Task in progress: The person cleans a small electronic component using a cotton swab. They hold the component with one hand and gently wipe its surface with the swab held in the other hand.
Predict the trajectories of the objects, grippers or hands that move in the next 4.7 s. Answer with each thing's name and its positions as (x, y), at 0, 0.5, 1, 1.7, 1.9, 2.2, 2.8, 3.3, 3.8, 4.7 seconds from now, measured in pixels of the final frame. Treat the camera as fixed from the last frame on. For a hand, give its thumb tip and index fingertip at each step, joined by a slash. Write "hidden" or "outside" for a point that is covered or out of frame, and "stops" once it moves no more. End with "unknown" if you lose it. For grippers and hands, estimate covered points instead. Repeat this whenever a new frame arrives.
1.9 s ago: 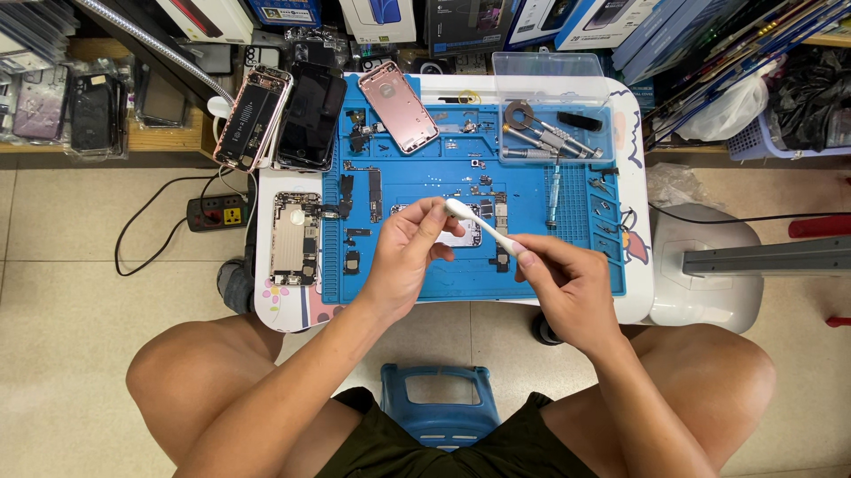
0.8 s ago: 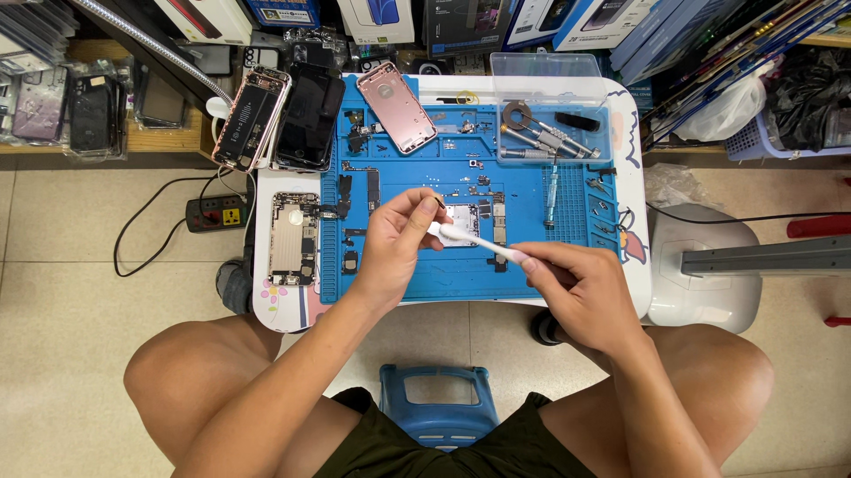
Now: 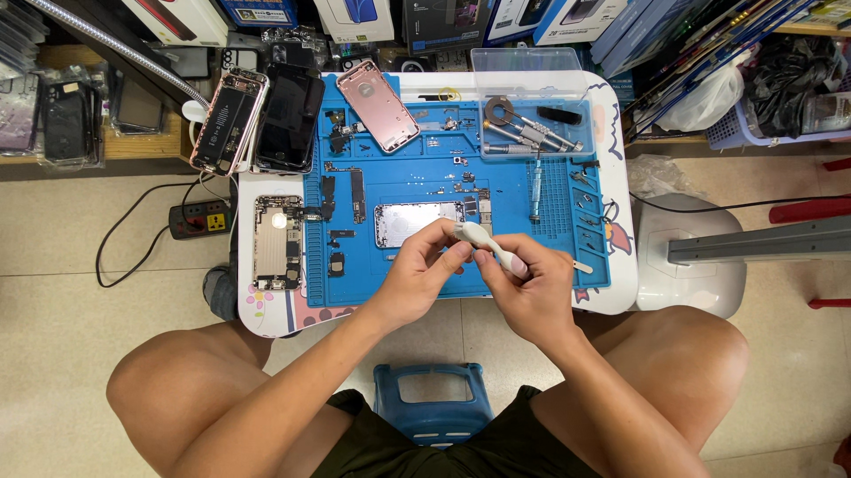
white toothbrush with pink grip: (503, 256) (498, 257) (485, 254) (510, 241) (497, 243) (493, 247) (511, 246) (528, 251) (510, 264) (518, 263)
tiny dark electronic component: hidden hidden (425, 227) (435, 224) (435, 223) (433, 221) (434, 234) (466, 234) (452, 246) hidden
left hand: (468, 243)/(477, 246) (472, 245)/(474, 245) (436, 223)/(439, 225) (433, 224)/(437, 227) (436, 222)/(440, 226) (437, 222)/(440, 224) (431, 226)/(428, 232) (466, 242)/(464, 229) (465, 253)/(459, 228) (465, 264)/(468, 239)
right hand: (484, 250)/(479, 251) (484, 251)/(481, 253) (497, 251)/(485, 265) (522, 239)/(511, 257) (510, 243)/(500, 257) (505, 246)/(497, 261) (524, 247)/(516, 264) (543, 252)/(525, 268) (522, 259)/(513, 271) (530, 258)/(521, 268)

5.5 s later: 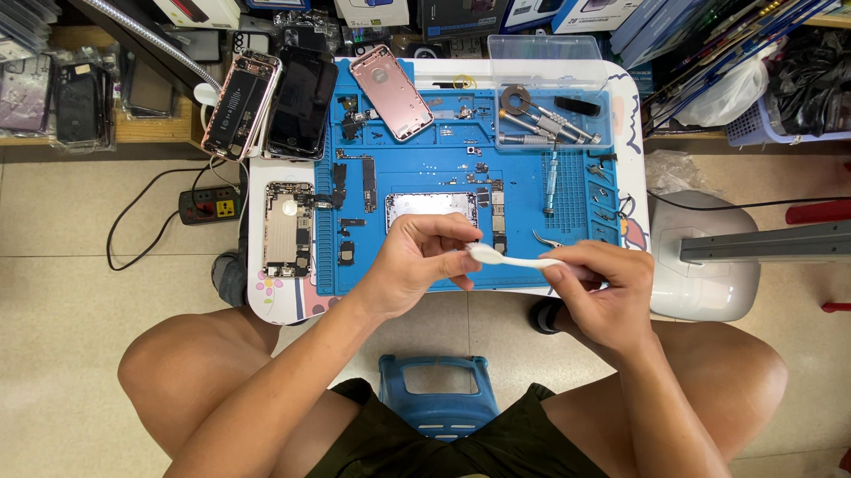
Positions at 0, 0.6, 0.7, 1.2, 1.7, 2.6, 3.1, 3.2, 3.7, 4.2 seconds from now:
white toothbrush with pink grip: (537, 264) (539, 261) (538, 250) (543, 251) (539, 236) (530, 261) (652, 215) (637, 219) (630, 224) (617, 231)
tiny dark electronic component: hidden (474, 235) (472, 232) (473, 227) (477, 228) (509, 262) hidden hidden hidden hidden
left hand: (480, 264)/(485, 238) (470, 242)/(476, 228) (469, 239)/(478, 230) (469, 230)/(475, 232) (478, 232)/(481, 235) (505, 261)/(510, 266) (497, 266)/(502, 269) (498, 264)/(491, 266) (494, 239)/(470, 271) (496, 240)/(471, 271)
right hand: (542, 260)/(541, 265) (543, 256)/(542, 260) (543, 248)/(541, 253) (551, 248)/(548, 253) (549, 239)/(544, 249) (514, 261)/(511, 269) (634, 229)/(637, 227) (627, 241)/(629, 238) (616, 236)/(619, 231) (610, 246)/(616, 246)

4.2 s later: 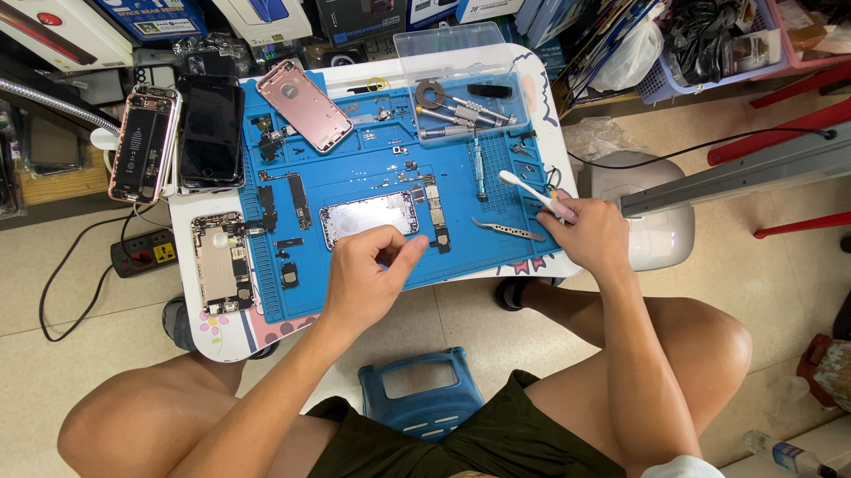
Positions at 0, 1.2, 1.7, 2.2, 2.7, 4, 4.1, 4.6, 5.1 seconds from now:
white toothbrush with pink grip: (548, 202) (529, 196) (526, 192) (449, 302) (445, 246) (416, 238) (413, 237) (392, 238) (381, 260)
tiny dark electronic component: hidden hidden hidden (430, 270) (351, 241) hidden hidden (337, 198) (340, 199)
left hand: (424, 234)/(407, 267) (421, 236)/(404, 270) (418, 241)/(423, 236) (425, 266)/(440, 251) (354, 245)/(367, 229) (348, 219)/(357, 204) (346, 217)/(355, 203) (341, 205)/(342, 191) (349, 202)/(340, 188)
right hand: (544, 216)/(551, 216) (539, 212)/(542, 204) (513, 204)/(509, 203) (437, 252)/(430, 265) (460, 242)/(445, 242) (429, 239)/(421, 243) (427, 239)/(419, 242) (402, 241)/(394, 255) (391, 253)/(365, 273)

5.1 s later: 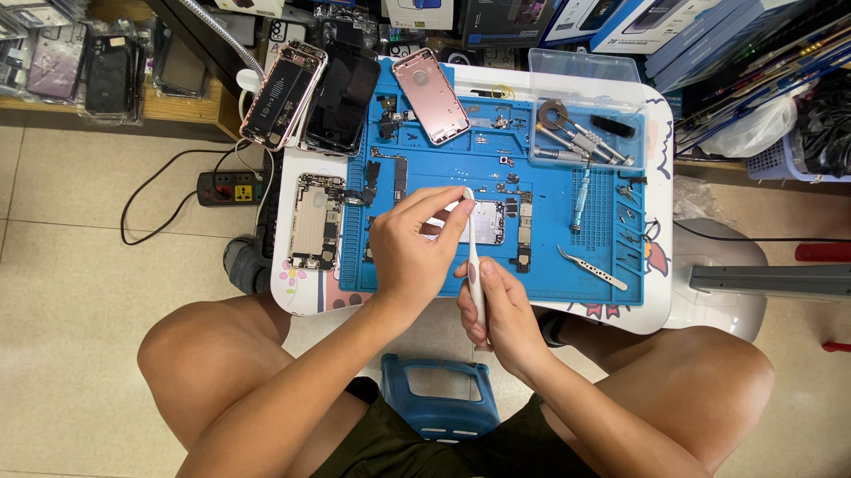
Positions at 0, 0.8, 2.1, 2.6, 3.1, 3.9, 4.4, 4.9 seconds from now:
white toothbrush with pink grip: (473, 266) (508, 237) (533, 239) (557, 254) (561, 261) (558, 260) (539, 253) (520, 245)
tiny dark electronic component: (461, 198) (467, 202) (479, 206) (494, 234) (496, 249) (495, 250) (480, 225) (470, 204)
left hand: (469, 204)/(464, 188) (472, 210)/(477, 192) (486, 217)/(481, 194) (494, 247)/(496, 224) (496, 259)/(502, 235) (495, 266)/(498, 240) (486, 235)/(489, 216) (478, 219)/(472, 192)
right hand: (485, 262)/(454, 274) (515, 242)/(502, 237) (543, 240)/(528, 241) (559, 252)/(548, 251) (566, 259)/(557, 257) (565, 260)/(554, 257) (545, 253)/(532, 253) (528, 250)/(515, 247)

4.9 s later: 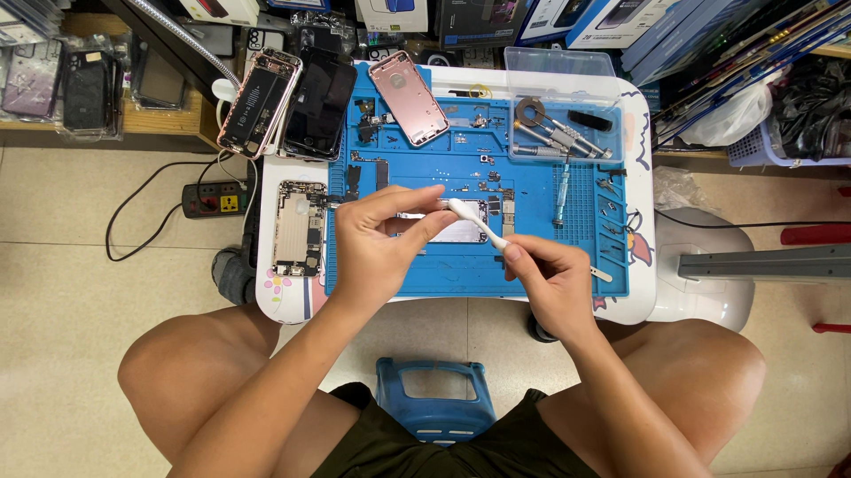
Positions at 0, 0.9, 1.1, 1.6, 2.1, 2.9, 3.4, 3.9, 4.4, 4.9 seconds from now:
white toothbrush with pink grip: (499, 242) (501, 248) (509, 247) (533, 232) (516, 251) (524, 243) (523, 239) (524, 234) (524, 236) (515, 251)
tiny dark electronic component: (444, 203) (444, 211) (450, 213) (451, 223) (454, 232) (458, 222) (452, 219) (448, 218) (446, 224) (447, 231)
left hand: (454, 218)/(446, 191) (453, 228)/(445, 205) (456, 226)/(453, 207) (457, 238)/(451, 231) (462, 245)/(454, 235) (459, 235)/(456, 226) (453, 226)/(444, 226) (449, 225)/(430, 242) (449, 228)/(427, 252) (454, 235)/(430, 243)
right hand: (507, 246)/(494, 244) (512, 249)/(495, 243) (522, 251)/(505, 243) (540, 235)/(528, 234) (522, 251)/(512, 253) (533, 246)/(522, 246) (531, 240)/(522, 241) (529, 239)/(525, 234) (530, 238)/(522, 237) (522, 252)/(514, 249)

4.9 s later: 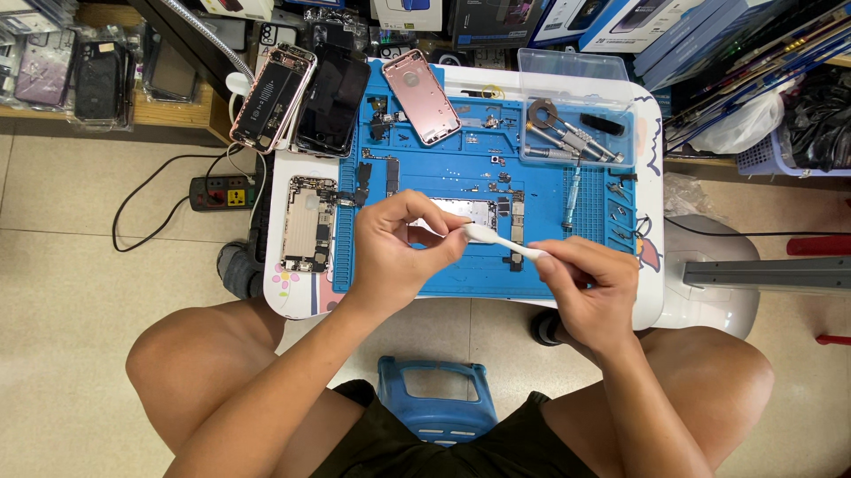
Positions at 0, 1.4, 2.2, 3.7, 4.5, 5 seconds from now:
white toothbrush with pink grip: (529, 252) (538, 244) (547, 238) (542, 251) stops
tiny dark electronic component: (463, 230) (470, 220) (471, 222) (478, 222) (486, 232) (485, 233)
left hand: (470, 234)/(446, 241) (473, 230)/(448, 226) (472, 227)/(445, 234) (484, 231)/(480, 216) (489, 247)/(485, 201) (487, 248)/(485, 201)
right hand: (536, 253)/(528, 250) (544, 246)/(538, 244) (555, 240)/(552, 235) (550, 254)/(544, 256) (556, 247)/(553, 244) (555, 249)/(549, 245)

